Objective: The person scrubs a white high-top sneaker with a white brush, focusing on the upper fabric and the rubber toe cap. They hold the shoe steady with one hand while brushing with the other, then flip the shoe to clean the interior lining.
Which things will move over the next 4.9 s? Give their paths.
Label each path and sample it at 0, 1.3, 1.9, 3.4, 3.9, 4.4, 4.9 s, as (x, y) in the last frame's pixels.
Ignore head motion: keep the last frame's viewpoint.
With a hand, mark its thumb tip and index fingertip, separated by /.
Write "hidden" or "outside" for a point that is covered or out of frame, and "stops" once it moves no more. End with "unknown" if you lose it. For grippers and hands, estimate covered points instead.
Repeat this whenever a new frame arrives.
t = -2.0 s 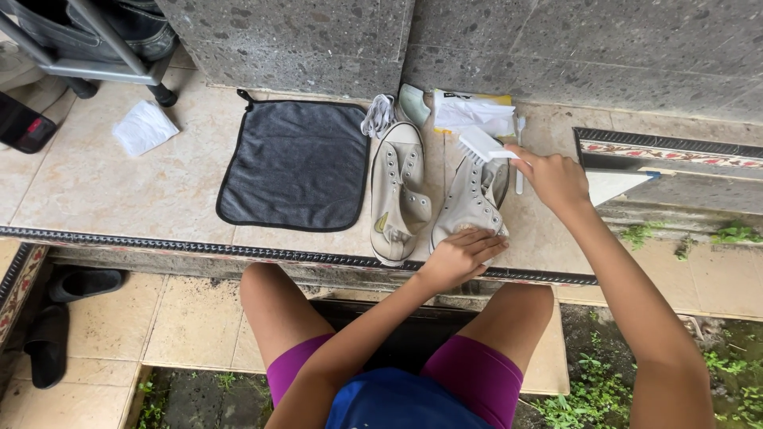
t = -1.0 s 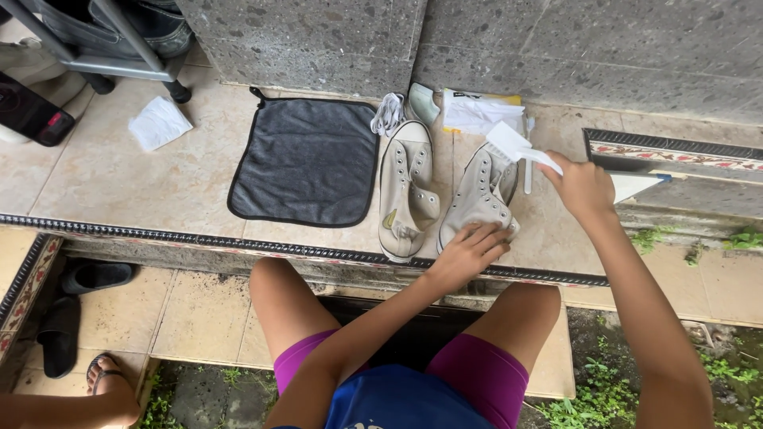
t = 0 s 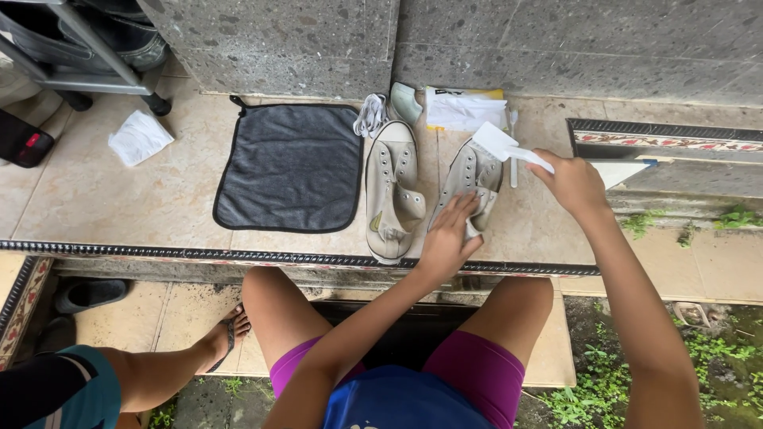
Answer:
white scrub brush: (508, 149) (502, 151) (506, 146) (520, 156) (506, 143) (509, 158) (514, 132)
left hand: (482, 235)/(478, 200) (462, 232)/(474, 202) (466, 231)/(478, 202) (475, 241)/(478, 207) (475, 241)/(484, 220) (473, 239)/(484, 221) (483, 236)/(484, 226)
right hand: (530, 166)/(532, 155) (528, 166)/(525, 154) (533, 159)/(532, 146) (550, 170)/(546, 154) (531, 159)/(530, 141) (538, 177)/(533, 159) (537, 149)/(536, 136)

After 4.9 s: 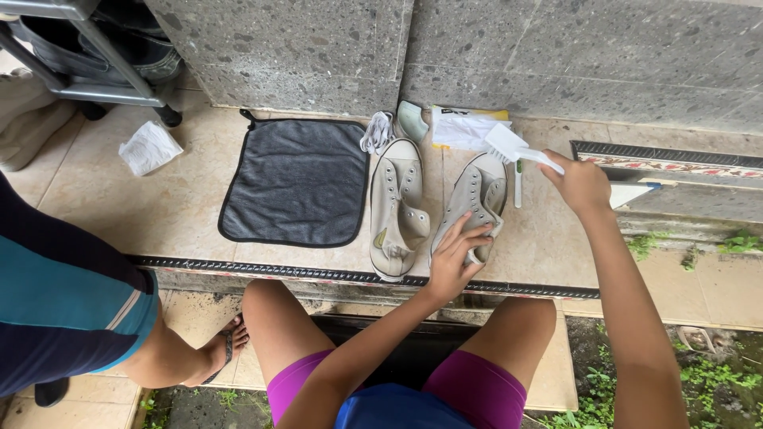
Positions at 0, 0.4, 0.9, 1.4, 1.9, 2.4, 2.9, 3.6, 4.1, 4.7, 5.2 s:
white scrub brush: (520, 150) (524, 178) (525, 152) (537, 179) (513, 160) (519, 173) (514, 175) (522, 173) (506, 163) (522, 161) (476, 191)
left hand: (489, 252)/(491, 242) (488, 250)/(490, 241) (492, 252)/(493, 245) (485, 251)/(492, 241) (491, 249)/(491, 248) (489, 247)/(489, 248) (491, 249)/(489, 247) (490, 250)/(488, 246) (491, 250)/(489, 246) (493, 250)/(490, 245) (501, 267)/(501, 252)
right hand: (543, 167)/(542, 154) (549, 196)/(549, 184) (543, 167)/(548, 156) (561, 195)/(565, 183) (535, 175)/(537, 163) (545, 188)/(546, 177) (539, 191)/(542, 178) (548, 190)/(549, 178) (529, 177)/(531, 167) (545, 174)/(544, 161) (505, 203)/(497, 189)

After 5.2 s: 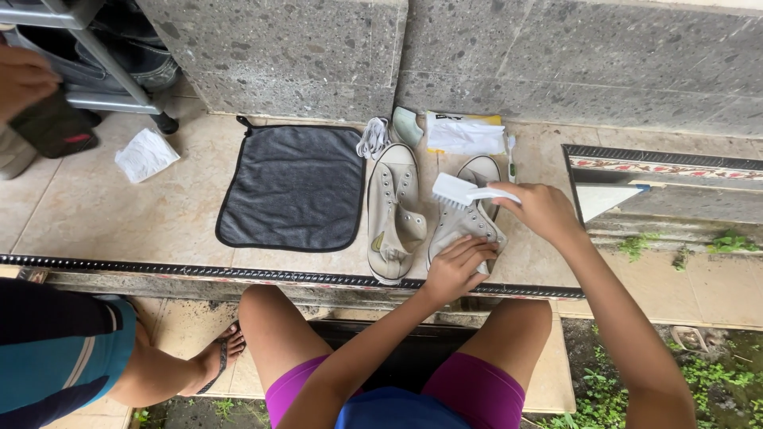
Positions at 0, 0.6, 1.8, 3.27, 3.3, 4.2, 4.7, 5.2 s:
white scrub brush: (471, 193) (472, 167) (475, 198) (488, 167) (486, 171) (501, 155) (517, 180) (498, 162)
left hand: (497, 268)/(497, 253) (498, 269)/(497, 251) (497, 271)/(496, 255) (498, 269)/(497, 256) (498, 269)/(497, 255) (498, 270)/(497, 255) (495, 269)/(494, 255) (464, 218)/(461, 223)
right hand: (500, 204)/(492, 191) (496, 179)/(491, 165) (504, 211)/(495, 198) (509, 182)/(505, 170) (507, 188)/(502, 175) (518, 170)/(521, 160) (538, 199)/(539, 186) (516, 184)/(519, 169)

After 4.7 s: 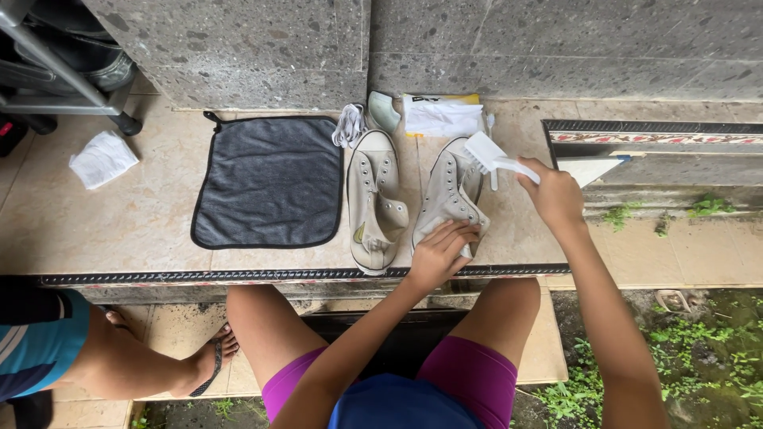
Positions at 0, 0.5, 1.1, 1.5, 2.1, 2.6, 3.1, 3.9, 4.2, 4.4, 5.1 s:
white scrub brush: (497, 160) (477, 143) (489, 154) (461, 203) (488, 166) (462, 220) (476, 190) (469, 234) (472, 214) (479, 195) (450, 208)
left hand: (479, 251)/(478, 237) (445, 203)/(442, 207) (434, 207)/(433, 209) (414, 204)/(417, 207) (414, 201)/(422, 199) (413, 201)/(422, 198) (417, 200)/(428, 197) stops
right hand: (518, 177)/(519, 165) (496, 163)/(498, 148) (505, 172)/(508, 169) (494, 246)/(489, 220) (502, 199)/(508, 182) (479, 257)/(485, 245) (489, 224)/(495, 207) (487, 268)/(494, 257) (493, 242)/(498, 231) (494, 226)/(500, 214) (474, 242)/(480, 226)

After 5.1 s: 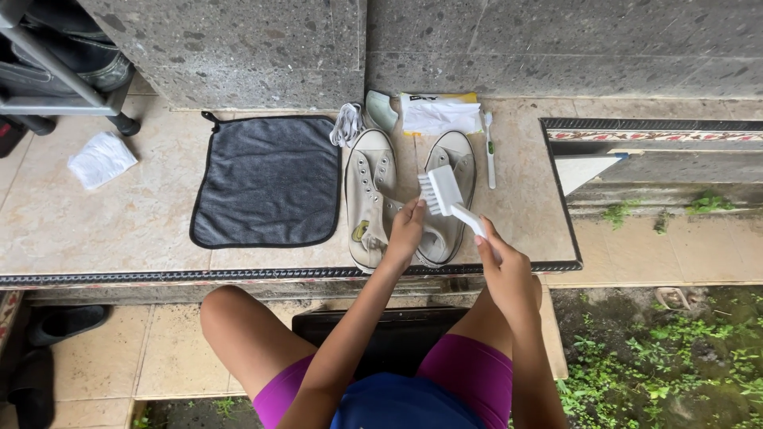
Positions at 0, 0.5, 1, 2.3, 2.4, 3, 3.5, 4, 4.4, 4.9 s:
white scrub brush: (454, 207) (477, 171) (470, 178) (478, 160) (474, 168) (462, 207) (475, 243) (478, 180) (474, 211) (506, 215)
left hand: (422, 199)/(432, 194) (424, 200)/(433, 194) (421, 198)/(431, 192) (432, 205)/(433, 190) (442, 216)/(435, 192) (422, 201)/(431, 187) (432, 195)/(443, 176) (426, 199)/(435, 176) (448, 209)/(399, 177) (467, 228)/(425, 188)
right hand: (478, 241)/(484, 225) (493, 200)/(500, 184) (487, 210)/(489, 195) (494, 184)/(499, 170) (491, 192)/(496, 177) (489, 244)/(494, 225) (484, 282)/(499, 269) (484, 213)/(496, 199) (489, 247)/(496, 232) (508, 256)/(523, 237)

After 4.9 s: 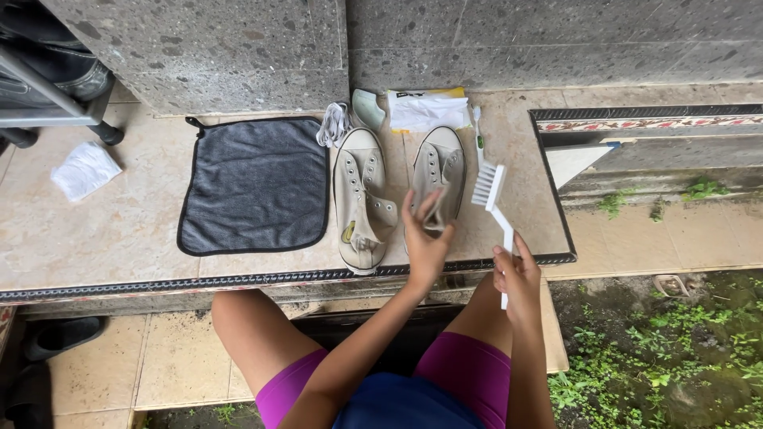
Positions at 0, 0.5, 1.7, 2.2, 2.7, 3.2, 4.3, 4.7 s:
white scrub brush: (495, 210) (481, 162) (454, 150) (441, 192) (439, 166) (440, 178) (472, 141) (475, 134)
white high-top sneaker: (436, 192) (433, 198) (438, 200) (438, 198) (441, 195) (441, 195) (448, 202) (446, 203)
left hand: (455, 224)/(412, 185) (461, 230)/(482, 214) (470, 235)/(483, 224) (471, 233)/(480, 225) (477, 231)/(484, 226) (477, 232)/(483, 227) (457, 209)/(439, 217) (446, 210)/(426, 206)
right hand: (498, 251)/(512, 231) (504, 202)/(507, 181) (487, 170)/(476, 156) (472, 204)/(458, 190) (467, 185)/(456, 169) (461, 199)/(462, 191) (474, 188)/(484, 183) (478, 185)/(486, 177)

